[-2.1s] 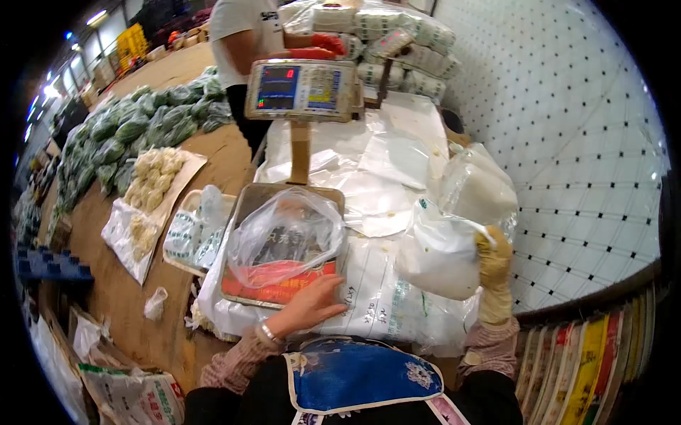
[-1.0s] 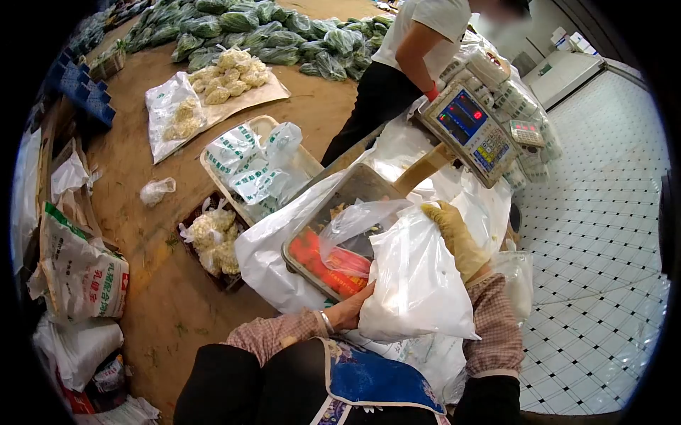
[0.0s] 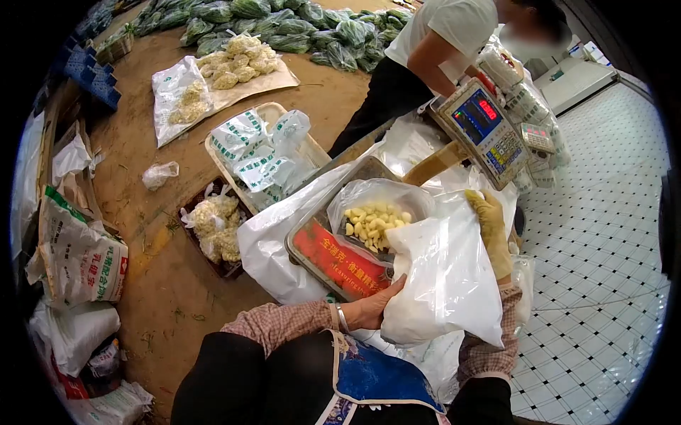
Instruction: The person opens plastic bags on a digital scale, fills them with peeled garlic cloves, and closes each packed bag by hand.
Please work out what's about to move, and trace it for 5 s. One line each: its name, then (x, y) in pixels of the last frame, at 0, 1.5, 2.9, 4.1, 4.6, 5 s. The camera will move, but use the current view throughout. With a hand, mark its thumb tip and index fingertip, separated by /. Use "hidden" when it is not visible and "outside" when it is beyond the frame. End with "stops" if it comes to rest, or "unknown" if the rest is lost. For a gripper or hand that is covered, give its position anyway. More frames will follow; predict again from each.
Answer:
white plastic garlic supply bag with green print: (444, 274) (448, 284) (475, 318) (499, 329) stops
clear plastic bag for garlic cloves: (375, 218) (375, 218) (389, 228) (395, 230) stops
left hand: (407, 273)/(428, 286) (413, 287)/(428, 300) (367, 221)/(363, 204) (385, 231)/(387, 225) (384, 225)/(385, 219) (386, 230)/(387, 222)
right hand: (462, 193)/(460, 198) (477, 203)/(472, 207) (501, 342)/(500, 339) (483, 324)/(492, 318) (480, 320)/(488, 315) (478, 320)/(485, 313)

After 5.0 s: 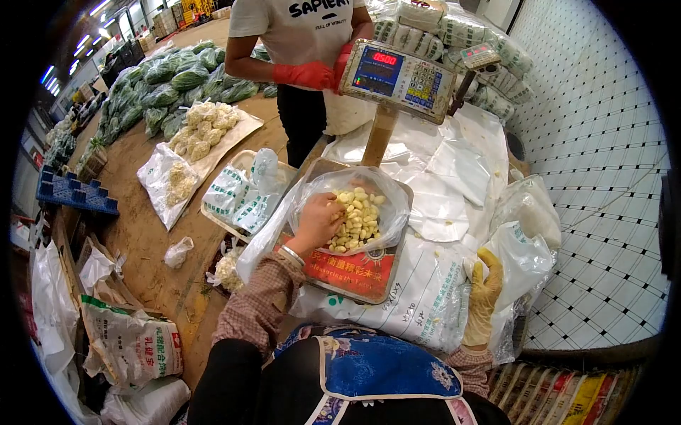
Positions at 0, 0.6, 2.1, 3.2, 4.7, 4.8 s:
clear plastic bag for garlic cloves: (352, 212) (352, 212) (359, 206) (409, 270) (373, 260) (357, 262)
left hand: (340, 216)/(338, 208) (344, 216)/(342, 209) (292, 190)/(302, 195) (379, 269)/(378, 211) (362, 270)/(371, 249) (362, 273)/(372, 253)
right hand: (479, 264)/(484, 254) (481, 268)/(485, 258) (430, 205)/(427, 205) (407, 290)/(395, 251) (327, 320)/(311, 290) (345, 290)/(334, 261)

